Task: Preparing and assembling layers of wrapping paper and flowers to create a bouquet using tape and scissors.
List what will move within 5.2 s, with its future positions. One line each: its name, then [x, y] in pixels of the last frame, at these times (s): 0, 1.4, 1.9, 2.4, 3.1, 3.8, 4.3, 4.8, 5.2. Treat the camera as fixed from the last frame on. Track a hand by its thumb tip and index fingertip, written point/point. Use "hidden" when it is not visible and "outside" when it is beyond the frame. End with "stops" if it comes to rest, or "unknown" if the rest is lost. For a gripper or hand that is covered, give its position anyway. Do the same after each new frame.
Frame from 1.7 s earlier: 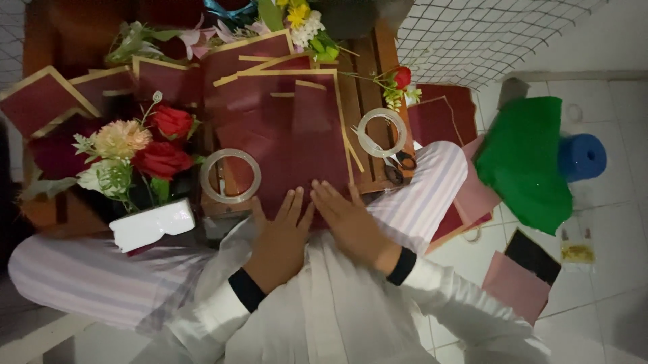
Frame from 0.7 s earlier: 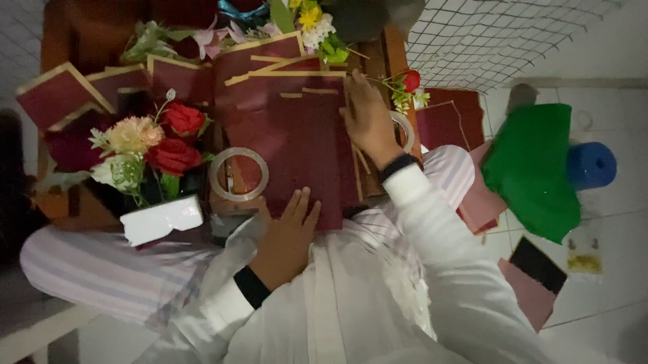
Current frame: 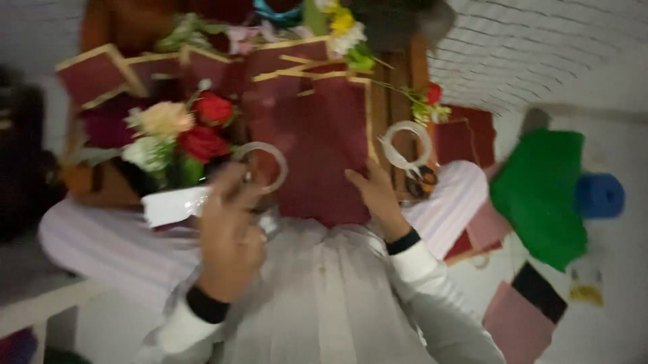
flower bouquet with white base and paper layers: [162, 131] [176, 132] [264, 115] [293, 121] [297, 127] [316, 142] [305, 130] [296, 125] [288, 119]
folded maroon wrapping sheet with gold edge: [336, 150] [332, 124] [403, 59] [434, 76] [436, 79] [455, 108] [440, 87] [439, 76] [428, 61]
left hand: [258, 220]/[264, 184] [189, 235]/[182, 209] [256, 225]/[248, 179] [274, 226]/[266, 176] [272, 232]/[264, 182] [276, 238]/[275, 195] [275, 230]/[270, 186] [271, 229]/[264, 184] [270, 224]/[257, 175]
right hand: [347, 171]/[352, 154] [330, 165]/[337, 138] [338, 163]/[347, 132] [357, 161]/[354, 136] [387, 171]/[365, 153] [441, 127]/[423, 102] [401, 154]/[366, 137] [333, 196]/[355, 154] [313, 220]/[320, 184]

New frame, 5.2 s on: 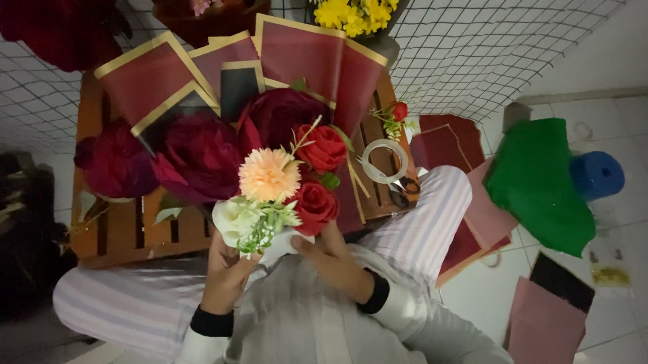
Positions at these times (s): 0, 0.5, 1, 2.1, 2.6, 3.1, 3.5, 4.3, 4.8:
flower bouquet with white base and paper layers: [253, 156] [264, 157] [292, 159] [293, 166] [270, 173] stops
folded maroon wrapping sheet with gold edge: [357, 89] [365, 90] [364, 107] [343, 128] [337, 136] stops
clear tape roll: hidden hidden [234, 208] [234, 208] [237, 205] [210, 229] [263, 218] [252, 219] [269, 235]
left hand: [259, 255]/[241, 211] [264, 255]/[247, 210] [288, 239]/[277, 208] [285, 230]/[259, 219] [254, 242]/[259, 217] [217, 251]/[213, 240] [273, 266]/[268, 244] [270, 253]/[264, 236] [279, 273]/[281, 255]
right hand: [295, 244]/[297, 210] [302, 242]/[306, 208] [319, 224]/[332, 182] [325, 208]/[349, 178] [325, 217]/[352, 179] [305, 246]/[298, 212] [263, 255]/[259, 189] [289, 275]/[265, 243] [282, 268]/[284, 249]

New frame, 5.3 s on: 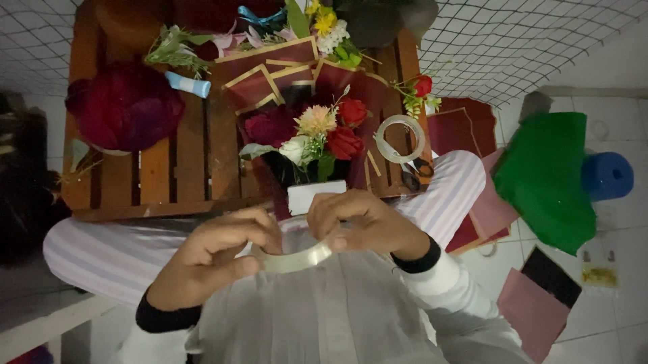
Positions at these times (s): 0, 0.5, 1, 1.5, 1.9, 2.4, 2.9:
clear tape roll: [295, 247] [295, 233] [286, 216] [292, 224] [287, 219] [297, 224] [296, 224]
left hand: [263, 266]/[276, 261] [257, 236]/[268, 242] [292, 236]/[273, 232] [249, 219]/[262, 224] [233, 208]/[257, 225] [279, 229]/[267, 239] [276, 229]/[263, 239]
right hand: [330, 247]/[328, 246] [329, 236]/[327, 237] [311, 238]/[303, 227] [322, 237]/[314, 232] [329, 230]/[315, 226] [316, 233]/[330, 234] [321, 234]/[317, 232]

